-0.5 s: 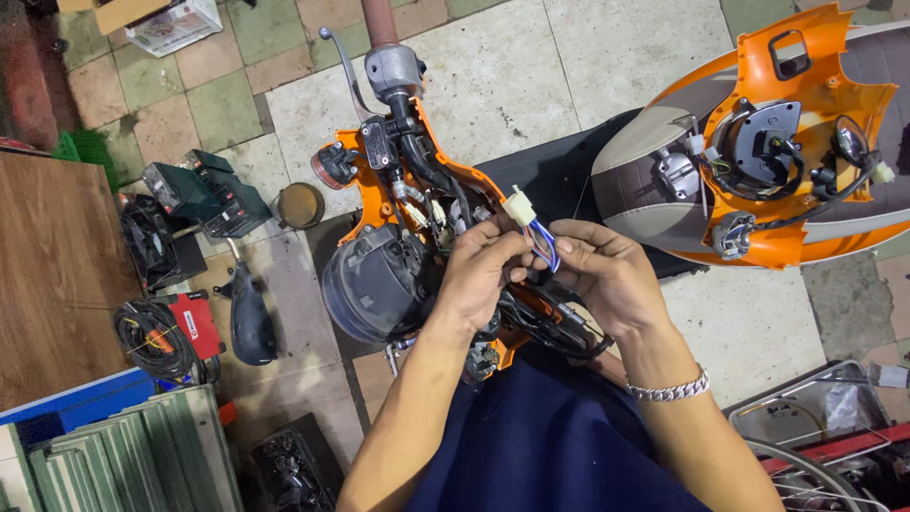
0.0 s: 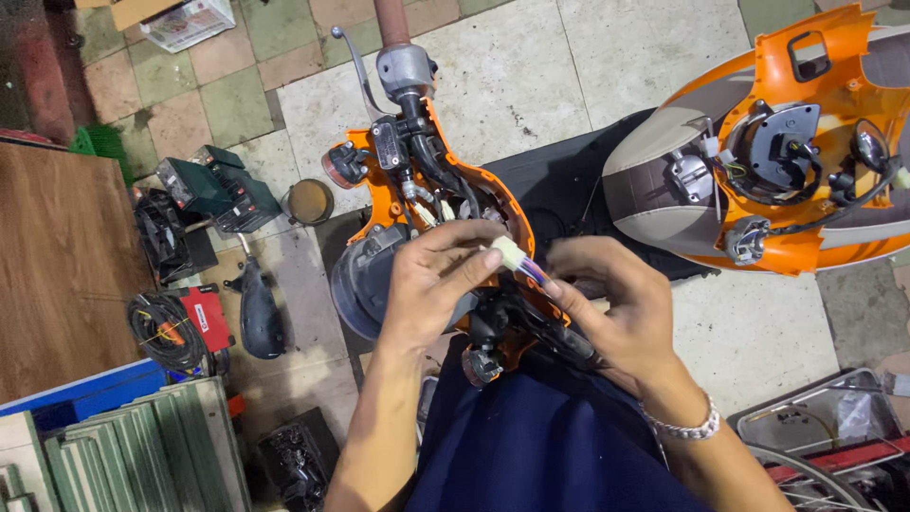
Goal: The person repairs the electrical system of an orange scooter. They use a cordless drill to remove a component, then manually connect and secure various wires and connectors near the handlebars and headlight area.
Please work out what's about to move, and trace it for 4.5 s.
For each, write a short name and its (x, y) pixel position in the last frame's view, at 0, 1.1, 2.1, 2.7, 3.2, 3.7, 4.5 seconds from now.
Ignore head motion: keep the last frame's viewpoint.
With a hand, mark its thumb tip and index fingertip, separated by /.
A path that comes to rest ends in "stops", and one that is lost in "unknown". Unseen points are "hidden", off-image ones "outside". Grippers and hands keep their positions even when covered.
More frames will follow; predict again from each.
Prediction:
white wire connector with blue wires: (510, 255) (550, 298) (548, 301) (555, 258) (558, 263) (552, 266) (568, 274)
left hand: (496, 255)/(499, 230) (546, 311)/(543, 260) (546, 318)/(541, 264) (501, 236)/(503, 201) (494, 217)/(497, 195) stops
right hand: (548, 284)/(555, 244) (547, 290)/(542, 264) (551, 314)/(537, 276) (556, 275)/(543, 262) (553, 276)/(546, 263) (555, 283)/(543, 262) (558, 293)/(530, 273)

